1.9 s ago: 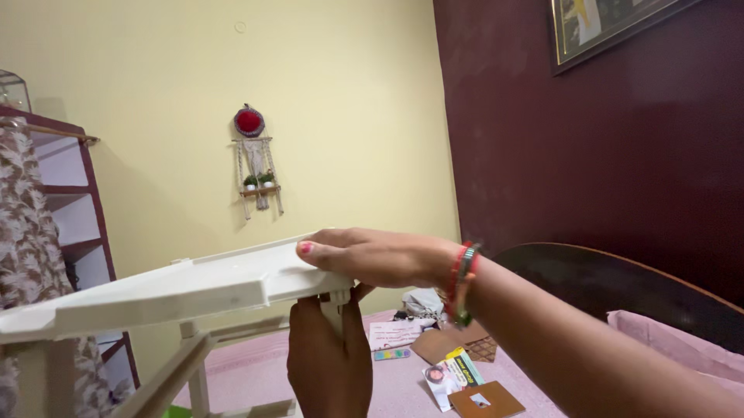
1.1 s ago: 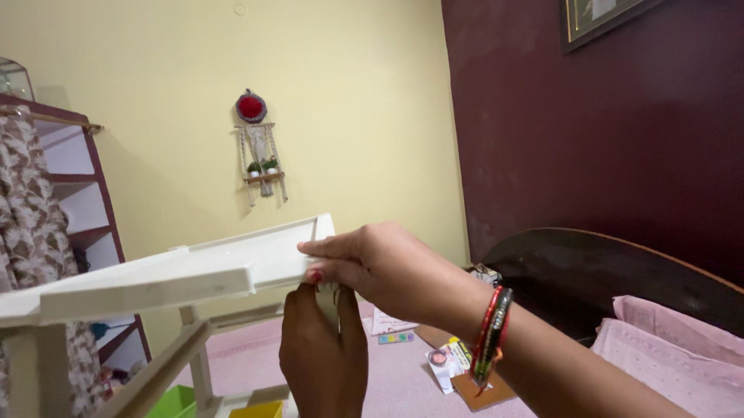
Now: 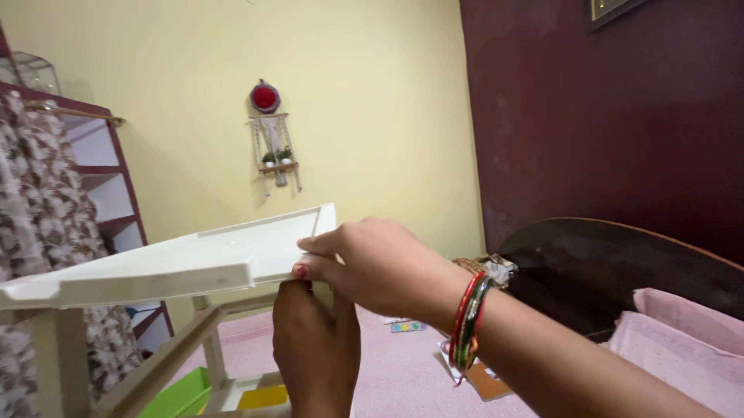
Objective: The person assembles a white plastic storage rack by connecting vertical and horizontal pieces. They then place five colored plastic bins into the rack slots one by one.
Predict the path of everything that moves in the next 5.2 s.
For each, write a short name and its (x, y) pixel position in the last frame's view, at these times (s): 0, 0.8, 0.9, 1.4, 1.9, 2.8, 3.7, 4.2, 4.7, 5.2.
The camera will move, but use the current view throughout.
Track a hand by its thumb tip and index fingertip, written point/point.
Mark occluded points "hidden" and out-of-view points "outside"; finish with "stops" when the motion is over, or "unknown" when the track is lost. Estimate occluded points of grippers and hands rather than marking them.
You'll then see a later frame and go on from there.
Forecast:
white plastic rack top panel: (203, 260) (249, 244) (252, 245) (257, 249) (253, 244) (259, 242) (269, 242) (266, 243) (286, 240) (258, 275)
left hand: (340, 274)/(317, 273) (58, 320)/outside (81, 330)/(33, 307) (104, 304)/(73, 295) (94, 300)/(82, 290) (97, 296)/(95, 305) (100, 291)/(68, 272) (114, 293)/(83, 267) (147, 289)/(129, 229) (255, 231)/(244, 264)
right hand: (309, 269)/(314, 253) (119, 329)/(142, 288) (86, 333)/(105, 294) (113, 313)/(27, 298) (99, 305)/(4, 277) (97, 304)/(48, 273) (91, 311)/(74, 279) (102, 307)/(83, 283) (159, 263)/(178, 254) (294, 230)/(286, 221)

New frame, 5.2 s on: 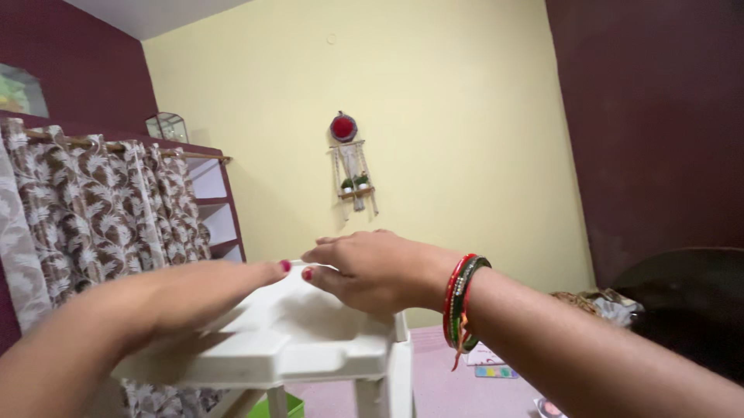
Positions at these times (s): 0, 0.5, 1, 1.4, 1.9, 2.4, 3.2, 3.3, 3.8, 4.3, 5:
white plastic rack top panel: (279, 319) (270, 340) (283, 331) (291, 322) (286, 319) (295, 322) stops
left hand: (277, 273)/(274, 303) (356, 278)/(331, 262) (383, 297)/(371, 288) (382, 300)/(374, 251) (373, 294)/(382, 248) (374, 296)/(373, 244) (371, 300)/(357, 250) (370, 299)/(358, 250) (370, 301)/(365, 257) (366, 302)/(364, 256) (379, 283)/(346, 232)
right hand: (309, 274)/(310, 262) (379, 279)/(358, 257) (374, 309)/(379, 267) (362, 298)/(371, 281) (365, 298)/(365, 277) (375, 276)/(363, 280) (360, 286)/(354, 265) (359, 285)/(354, 265) (358, 292)/(353, 264) (359, 287)/(353, 269) (374, 288)/(375, 236)

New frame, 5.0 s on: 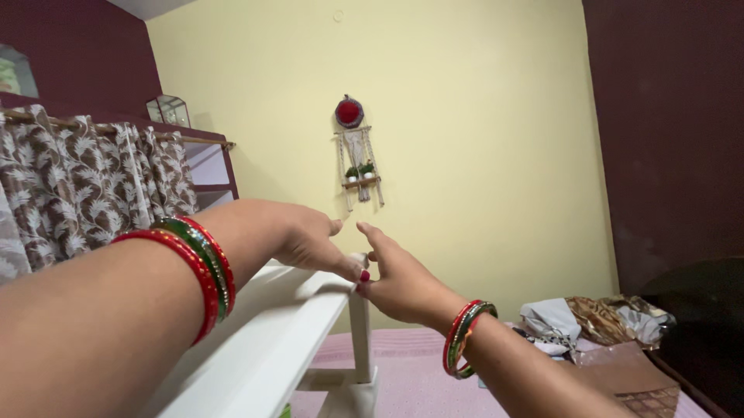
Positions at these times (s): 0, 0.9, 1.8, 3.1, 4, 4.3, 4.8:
white plastic rack top panel: (256, 331) (266, 332) (289, 312) (352, 275) (359, 301) (356, 298) (347, 291)
left hand: (360, 283)/(330, 219) (231, 266)/(252, 261) (166, 274)/(165, 230) (266, 312)/(286, 290) (273, 267)/(292, 270) (279, 266)/(297, 267) (284, 265)/(302, 265)
right hand: (357, 288)/(363, 225) (230, 279)/(231, 218) (201, 257)/(198, 220) (265, 267)/(303, 233) (285, 256)/(295, 252) (291, 263)/(299, 256) (280, 255)/(293, 252)

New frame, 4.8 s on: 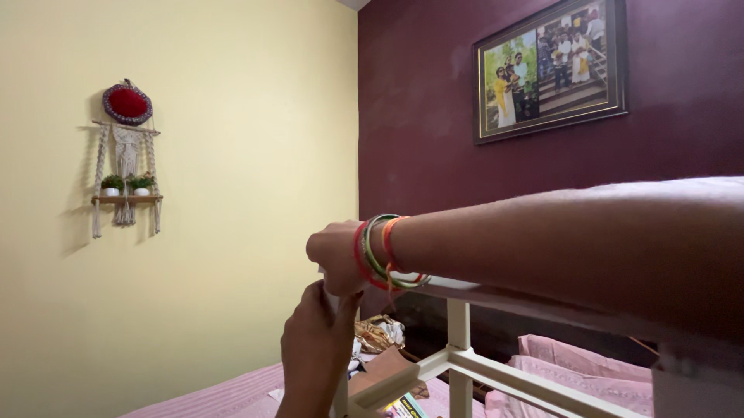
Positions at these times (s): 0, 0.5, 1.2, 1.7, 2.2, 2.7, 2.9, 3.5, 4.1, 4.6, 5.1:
white plastic rack top panel: (482, 295) (475, 297) (476, 316) (480, 324) (482, 320) (487, 303) (505, 306) (565, 379) outside outside outside
left hand: (356, 287)/(332, 291) (349, 290)/(324, 285) (328, 298)/(308, 288) (328, 284)/(319, 271) (335, 282)/(333, 272) (326, 292)/(311, 297) (331, 280)/(326, 267) (375, 298)/(373, 285) (562, 353)/(505, 355) (578, 390)/(512, 370) outside
right hand: (337, 278)/(343, 275) (334, 284)/(336, 280) (312, 298)/(322, 292) (290, 324)/(305, 302) (279, 323)/(303, 293) (277, 298)/(312, 263) (286, 293)/(323, 252) (336, 358)/(373, 263) outside/(499, 270) outside/(538, 319) outside/(675, 317)

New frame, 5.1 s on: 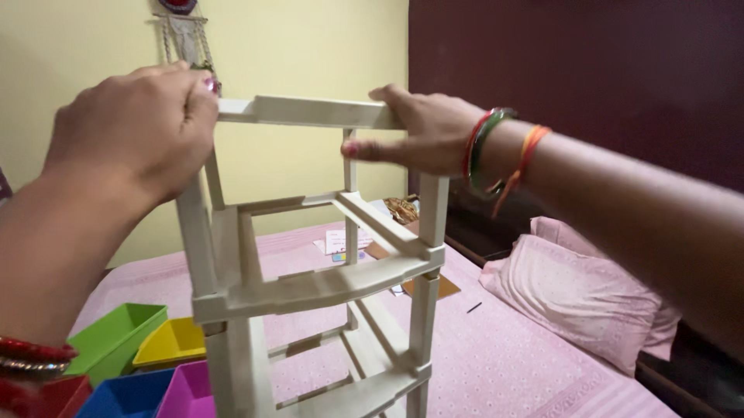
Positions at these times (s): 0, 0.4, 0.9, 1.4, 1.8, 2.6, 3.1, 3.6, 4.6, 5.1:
white plastic rack top panel: (308, 113) (333, 113) (335, 130) (368, 144) (368, 144) (368, 144) (368, 144) (368, 144) hidden hidden
left hand: (200, 90)/(196, 103) (193, 92)/(196, 77) (169, 133)/(125, 69) (197, 253)/(138, 164) (182, 389)/(113, 297) outside unknown
right hand: (341, 154)/(383, 94) (346, 183)/(375, 104) (383, 215)/(400, 101) (414, 276)/(422, 161) (451, 372)/(464, 231) outside unknown

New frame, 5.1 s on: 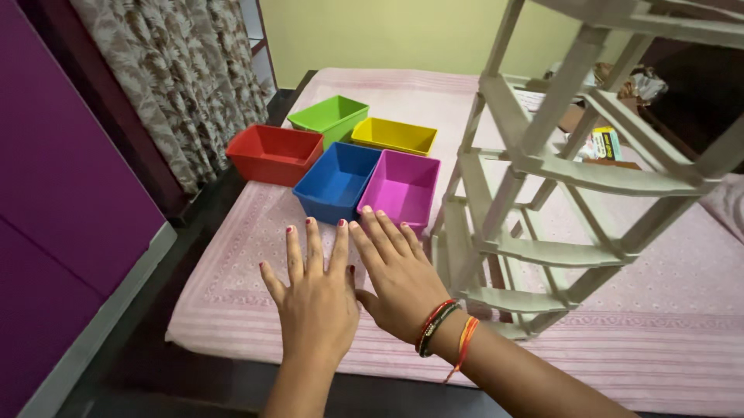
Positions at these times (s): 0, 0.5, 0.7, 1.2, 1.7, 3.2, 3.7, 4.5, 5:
pink plastic bin: (401, 192) (401, 192) (401, 192) (401, 192) (401, 192) (397, 222) (373, 244) (350, 283) outside
left hand: (352, 270)/(342, 219) (326, 256)/(322, 214) (330, 250)/(329, 212) (349, 242)/(342, 207) (366, 234)/(369, 209) (372, 261)/(373, 260) (355, 262)/(361, 252) (313, 285)/(313, 260) outside
right hand: (358, 292)/(354, 223) (326, 269)/(332, 214) (332, 259)/(337, 212) (352, 244)/(358, 212) (369, 235)/(375, 204) (382, 265)/(383, 255) (381, 267)/(377, 258) (353, 285)/(347, 261) outside

